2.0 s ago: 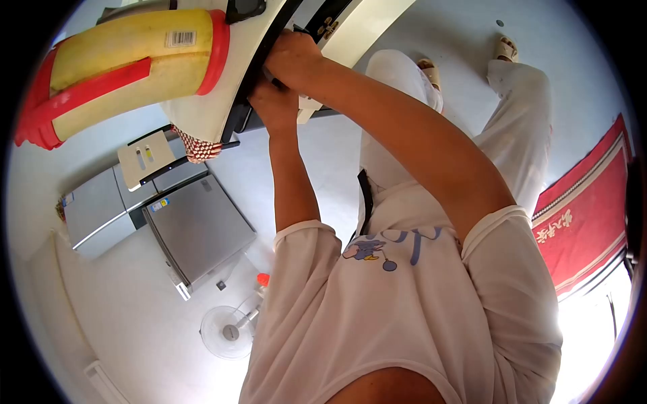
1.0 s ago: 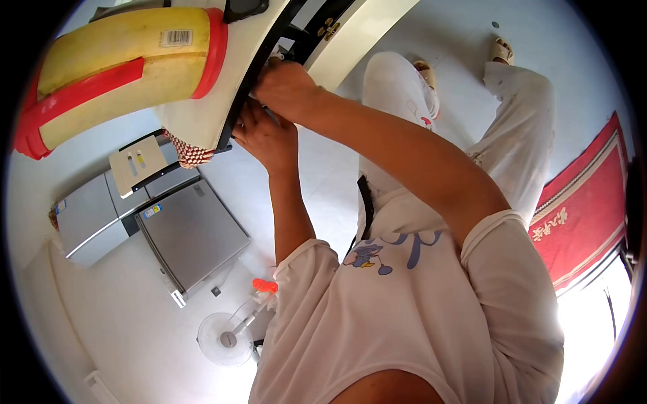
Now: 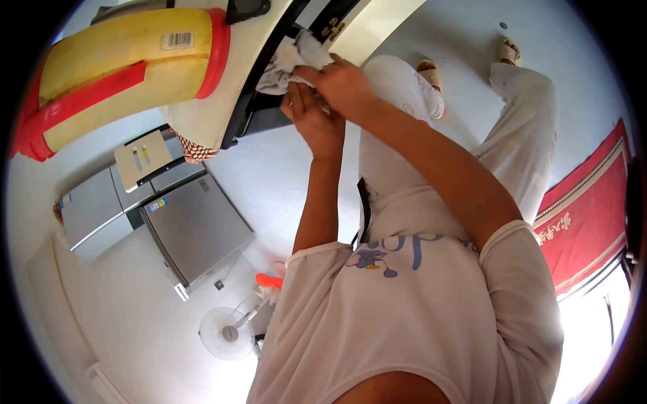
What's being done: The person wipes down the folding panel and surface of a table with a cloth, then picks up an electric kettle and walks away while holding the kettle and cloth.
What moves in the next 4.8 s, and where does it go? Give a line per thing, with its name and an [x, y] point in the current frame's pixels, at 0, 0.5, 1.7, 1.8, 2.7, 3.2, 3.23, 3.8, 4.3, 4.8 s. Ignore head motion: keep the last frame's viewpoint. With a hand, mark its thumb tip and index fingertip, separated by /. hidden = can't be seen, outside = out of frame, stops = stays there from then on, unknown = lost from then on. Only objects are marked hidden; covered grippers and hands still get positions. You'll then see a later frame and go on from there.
light grey cleaning cloth: [291, 63] [337, 67] [242, 140] [241, 139] [293, 92] [290, 86] [291, 85] [300, 126] [283, 99] [329, 31]
left hand: [330, 98]/[306, 79] [347, 105]/[343, 91] [270, 154]/[243, 147] [265, 148]/[238, 140] [344, 132]/[314, 115] [322, 128]/[290, 108] [322, 130]/[291, 110] [327, 149]/[312, 129] [305, 123]/[267, 115] [352, 63]/[323, 31]
right hand: [318, 87]/[298, 72] [360, 96]/[352, 77] [261, 141]/[239, 140] [257, 134]/[238, 134] [317, 111]/[300, 100] [306, 93]/[294, 81] [305, 96]/[294, 85] [320, 143]/[309, 140] [302, 104]/[280, 94] [345, 46]/[328, 32]

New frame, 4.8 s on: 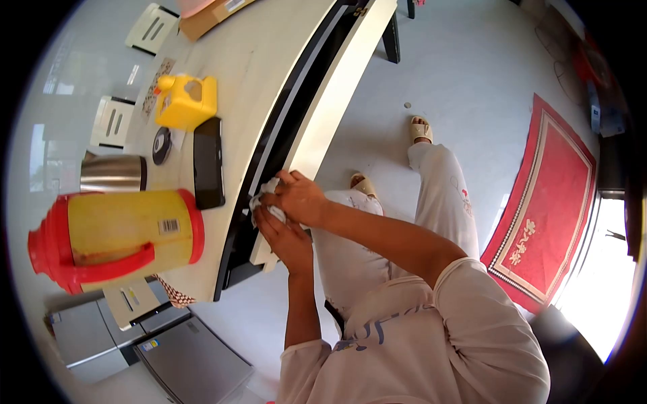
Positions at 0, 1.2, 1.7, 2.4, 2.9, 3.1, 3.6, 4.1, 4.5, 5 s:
light grey cleaning cloth: [268, 200] [364, 18] [380, 5] [376, 9] [359, 38] [357, 36] [355, 35] [359, 34] [349, 31] [405, 31]
left hand: [290, 222]/[264, 204] [360, 17]/[344, 5] [376, 8]/outside [377, 2]/outside [354, 27]/[345, 21] [350, 22]/[338, 18] [347, 23]/[340, 20] [349, 27]/[339, 25] [339, 21]/[327, 18] [399, 17]/[386, 15]
right hand: [282, 208]/[267, 200] [392, 79]/[387, 66] [394, 77]/[390, 69] [402, 76]/[398, 71] [401, 141]/[400, 139] [395, 206]/[395, 205] [410, 252]/[410, 256] [424, 183]/[425, 188] [425, 104]/[422, 107] [415, 25]/[408, 32]

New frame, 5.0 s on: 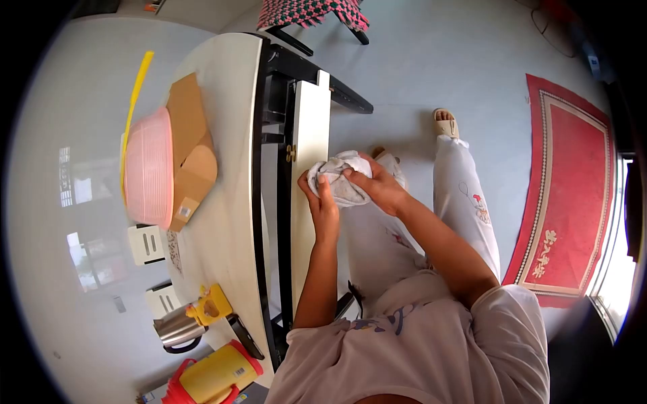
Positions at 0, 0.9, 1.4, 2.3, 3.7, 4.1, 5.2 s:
light grey cleaning cloth: [341, 179] [314, 69] [312, 80] [313, 81] [374, 81] [368, 96] [324, 90]
left hand: [325, 176]/[314, 166] [272, 84]/[261, 84] [279, 55]/[264, 53] [276, 48]/[272, 57] [333, 82]/[337, 85] [314, 98]/[312, 95] [285, 113]/[287, 107]
right hand: [347, 168]/[351, 153] [322, 77]/[318, 69] [318, 87]/[315, 86] [322, 87]/[319, 91] [375, 64]/[374, 70] [364, 80]/[377, 88] [367, 69]/[349, 73]

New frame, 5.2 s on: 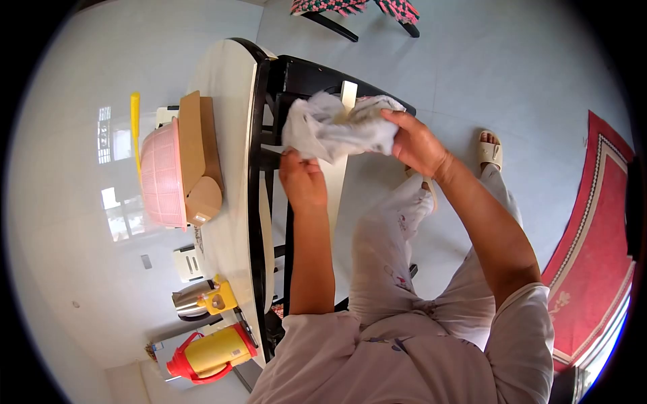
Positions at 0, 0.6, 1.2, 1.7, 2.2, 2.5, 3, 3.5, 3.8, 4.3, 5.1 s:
light grey cleaning cloth: [334, 126] [321, 99] [315, 133] [325, 133] [339, 141] [339, 142] [337, 167] [327, 140] [338, 137] [335, 144] [313, 174]
left hand: [291, 147]/[294, 138] [291, 70]/[287, 69] [289, 143]/[282, 131] [297, 124]/[279, 99] [313, 123]/[312, 107] [317, 119]/[312, 106] [308, 163]/[301, 157] [305, 132]/[292, 115] [321, 115]/[308, 102] [312, 134]/[301, 132] [281, 154]/[268, 145]
right hand: [385, 111]/[365, 107] [355, 125]/[348, 98] [346, 136]/[342, 121] [348, 142]/[341, 127] [354, 142]/[350, 131] [353, 141]/[350, 130] [356, 153]/[348, 144] [349, 144]/[332, 137] [352, 138]/[337, 130] [355, 138]/[340, 131] [332, 172]/[308, 158]

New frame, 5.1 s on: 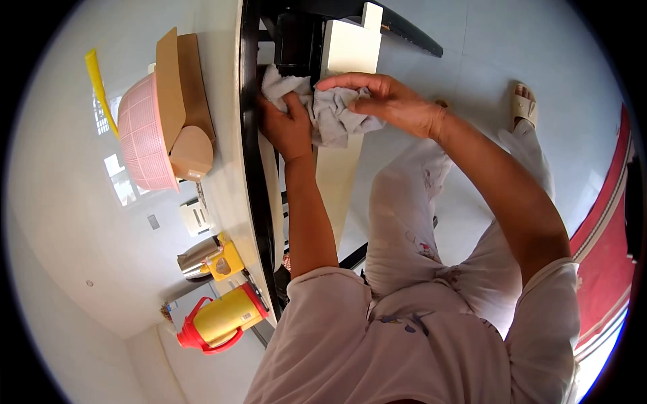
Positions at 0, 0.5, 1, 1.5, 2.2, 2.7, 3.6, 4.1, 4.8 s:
light grey cleaning cloth: [329, 111] [329, 115] [341, 99] [345, 58] [333, 136] [329, 127] [352, 100] outside [397, 20]
left hand: [285, 88]/[267, 78] [291, 116]/[277, 95] [311, 113]/[298, 92] [334, 72]/[318, 49] [300, 135]/[287, 117] [295, 117]/[290, 103] [337, 116]/[321, 86] outside [404, 39]/outside
right hand: [356, 109]/[323, 91] [359, 109]/[330, 96] [360, 83]/[338, 64] [365, 72]/[337, 38] [366, 148]/[328, 124] [357, 121]/[330, 99] [361, 86]/[345, 66] [358, 14]/outside [385, 17]/[397, 5]

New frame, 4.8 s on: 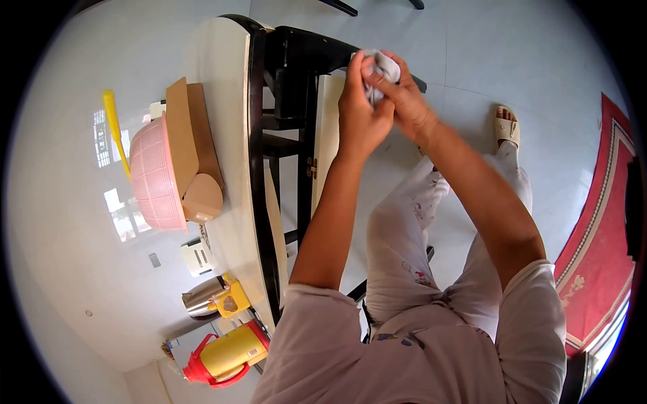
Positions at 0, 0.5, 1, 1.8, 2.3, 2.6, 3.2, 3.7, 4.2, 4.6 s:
light grey cleaning cloth: [380, 73] [317, 53] [317, 34] [256, 74] [252, 214] [251, 84] [252, 191] [277, 327] [279, 323] [290, 246]
left hand: [386, 91]/[367, 54] [340, 175]/[317, 145] [333, 172]/[317, 144] [330, 176]/[311, 150] [342, 173]/[322, 149] [328, 177]/[307, 151] [336, 198]/[319, 177] [352, 307]/[342, 298] [340, 328]/[343, 322] [333, 325]/[329, 318]
right hand: [369, 72]/[380, 56] [324, 74]/[290, 55] [289, 67]/[280, 65] [244, 61]/[230, 35] [271, 227]/[241, 226] [242, 64]/[225, 53] [248, 186]/[228, 178] [281, 331]/[268, 334] [283, 318]/[266, 324] [280, 243]/[265, 237]

